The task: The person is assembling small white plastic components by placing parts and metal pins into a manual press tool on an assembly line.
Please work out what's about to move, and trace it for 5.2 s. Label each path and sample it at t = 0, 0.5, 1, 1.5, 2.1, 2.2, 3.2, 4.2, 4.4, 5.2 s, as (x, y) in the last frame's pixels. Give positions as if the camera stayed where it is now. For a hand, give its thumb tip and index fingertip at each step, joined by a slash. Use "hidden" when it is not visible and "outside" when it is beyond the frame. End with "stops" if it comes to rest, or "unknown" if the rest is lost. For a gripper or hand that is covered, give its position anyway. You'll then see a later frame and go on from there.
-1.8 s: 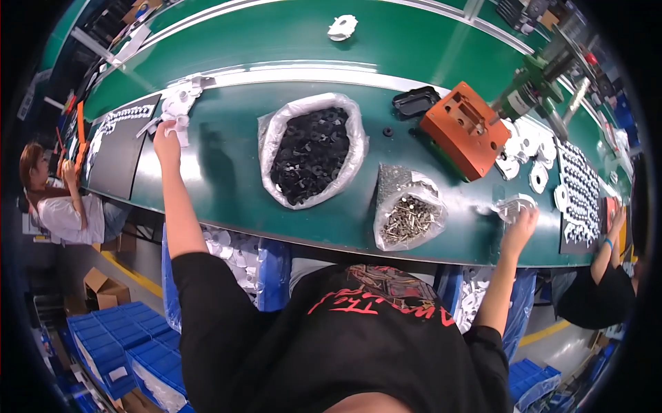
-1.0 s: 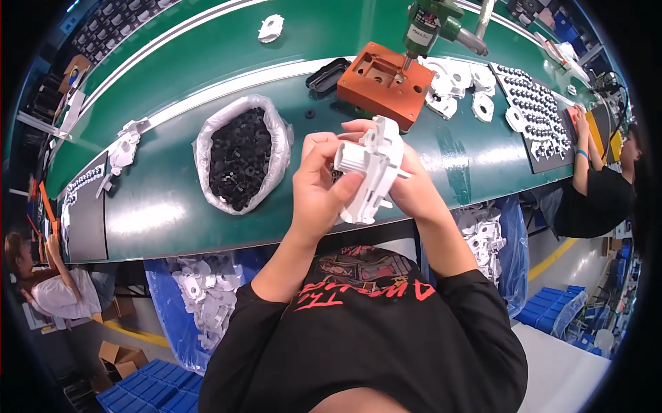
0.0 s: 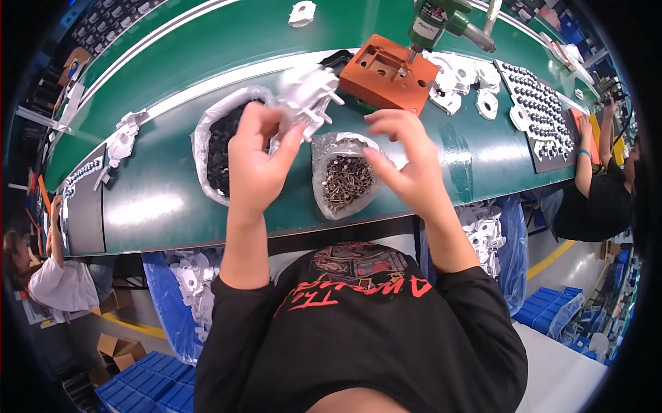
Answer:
white plastic housing with tube: (301, 93) (404, 70) (393, 67) stops
small black plastic cap: hidden hidden hidden hidden hidden hidden (305, 96) (401, 70) stops
small metal pin: hidden hidden hidden (372, 154) (408, 152) (412, 152) (408, 153) (441, 168) (435, 142) (409, 71)
left hand: (302, 126)/(292, 116) (383, 72)/(386, 68) (378, 72)/(378, 69) (255, 82)/(256, 74) (260, 138)/(248, 141) (260, 139)/(249, 141) (296, 86)/(299, 87) (405, 62)/(401, 62) (412, 65)/(406, 63) (391, 110)/(399, 69)
right hand: (368, 155)/(370, 132) (352, 186)/(355, 173) (354, 180)/(357, 171) (381, 161)/(381, 155) (411, 156)/(409, 147) (414, 155)/(414, 146) (413, 155)/(417, 146) (447, 168)/(448, 161) unknown

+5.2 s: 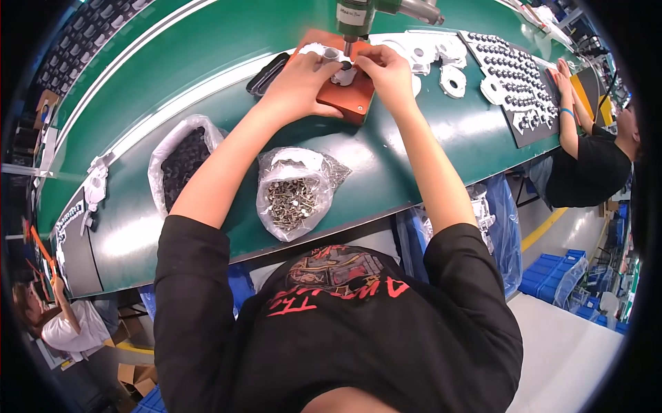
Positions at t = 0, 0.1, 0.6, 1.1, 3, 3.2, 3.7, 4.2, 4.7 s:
white plastic housing with tube: (332, 57) (332, 57) (332, 57) (332, 57) (332, 57) (332, 57) (338, 64) (315, 62) (196, 52)
white plastic plate with pegs: (403, 85) (403, 85) (403, 85) (403, 85) (403, 85) (403, 85) (403, 85) (402, 91) (399, 130)
metal press lever with red knob: hidden hidden hidden hidden (383, 52) (376, 53) outside stops
left hand: (337, 110)/(339, 63) (337, 112)/(341, 63) (337, 111)/(338, 62) (334, 109)/(334, 62) (339, 112)/(337, 67) (332, 113)/(327, 66) (332, 62)/(331, 43) (340, 57)/(329, 30) (220, 49)/(200, 43)
right hand: (360, 59)/(361, 56) (355, 56)/(356, 52) (352, 63)/(352, 58) (362, 71)/(350, 60) (391, 225)/(402, 205) (368, 222)/(377, 189) outside (412, 113)/(418, 91) (408, 141)/(421, 132)

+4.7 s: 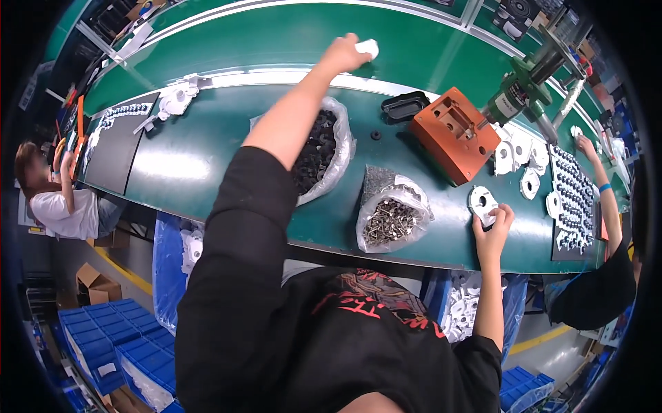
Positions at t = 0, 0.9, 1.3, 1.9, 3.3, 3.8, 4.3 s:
white plastic housing with tube: (366, 49) (488, 87) stops
white plastic housing with tube: hidden (192, 97) (261, 113) (397, 211) (453, 135) (477, 130) (467, 127)
white plastic plate with pegs: (482, 204) (481, 204) (479, 202) (406, 213) hidden hidden hidden
left hand: (367, 54)/(349, 37) (189, 100)/(185, 90) (244, 108)/(250, 97) (380, 196)/(387, 185) (419, 132)/(423, 121) (457, 126)/(457, 122) (448, 129)/(457, 114)
right hand: (479, 215)/(492, 213) (476, 215)/(494, 199) (470, 213)/(497, 195) (382, 247)/(418, 187) (391, 226)/(395, 217) stops

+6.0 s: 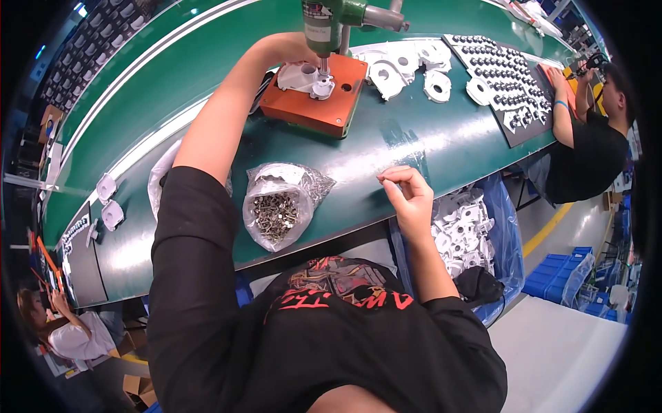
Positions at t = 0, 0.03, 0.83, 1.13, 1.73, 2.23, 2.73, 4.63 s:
metal press lever with red knob: outside outside outside outside outside outside outside (363, 37)
small metal pin: (380, 178) (379, 177) (362, 167) (360, 94) (330, 73) (332, 75) (332, 74) hidden
left hand: (321, 62)/(316, 62) (320, 63)/(316, 62) (323, 75)/(322, 66) (319, 114)/(314, 79) (325, 126)/(319, 77) stops
right hand: (385, 183)/(385, 179) (384, 182)/(384, 179) (368, 173)/(368, 168) (363, 101)/(363, 98) (333, 72)/(335, 69) (337, 75)/(337, 72) (335, 76)/(336, 73) (421, 72)/(442, 62)

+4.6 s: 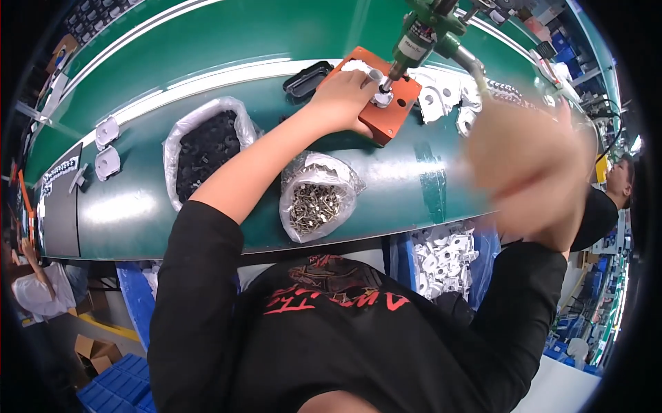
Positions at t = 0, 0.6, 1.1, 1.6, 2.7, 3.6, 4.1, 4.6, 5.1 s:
white plastic housing with tube: (371, 77) (396, 88) (397, 85) (279, 32) (337, 42) stops
white plastic housing with tube: (108, 163) (108, 163) (108, 163) (108, 163) (312, 174) (335, 206) (337, 170) (396, 83) (393, 87)
white plastic plate with pegs: (465, 122) (465, 122) (476, 134) (460, 184) (329, 175) (359, 199) (332, 179) hidden hidden
metal press lever with red knob: (482, 85) (517, 54) (515, 47) stops
small black plastic cap: (384, 90) (401, 93) (403, 79) hidden hidden hidden hidden hidden hidden
left hand: (377, 132)/(388, 88) (400, 104)/(388, 75) (397, 93)/(398, 71) (289, 36)/(272, 22) (264, 164)/(314, 118) (322, 210)/(315, 174) (318, 184)/(308, 156) (384, 89)/(382, 78) (388, 99)/(384, 84)
right hand: (500, 128)/(515, 126) (554, 25)/(537, 14) (465, 142)/(474, 140) (457, 185)/(472, 174) (313, 215)/(364, 136) (378, 163)/(337, 148) (371, 165)/(318, 171) (317, 223)/(315, 216) (319, 223)/(312, 211)

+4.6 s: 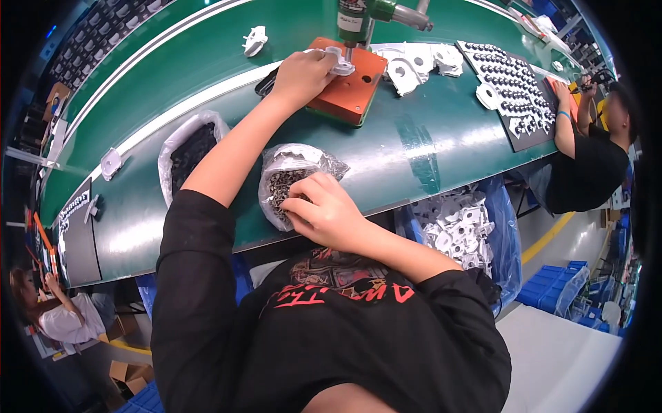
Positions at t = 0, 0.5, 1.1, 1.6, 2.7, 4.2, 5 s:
small black plastic cap: hidden hidden hidden hidden (167, 173) (345, 68) (347, 70)
small metal pin: hidden hidden hidden hidden hidden (343, 161) (368, 148)
left hand: (333, 72)/(327, 62) (340, 80)/(333, 67) (231, 112)/(229, 102) (180, 182)/(171, 179) (174, 172)/(167, 174) (344, 61)/(342, 56) (348, 89)/(339, 60)
right hand: (294, 212)/(287, 205) (300, 213)/(288, 203) (292, 205)/(288, 198) (288, 206)/(288, 201) (284, 200)/(283, 196) (345, 167)/(349, 158) (371, 150)/(384, 142)

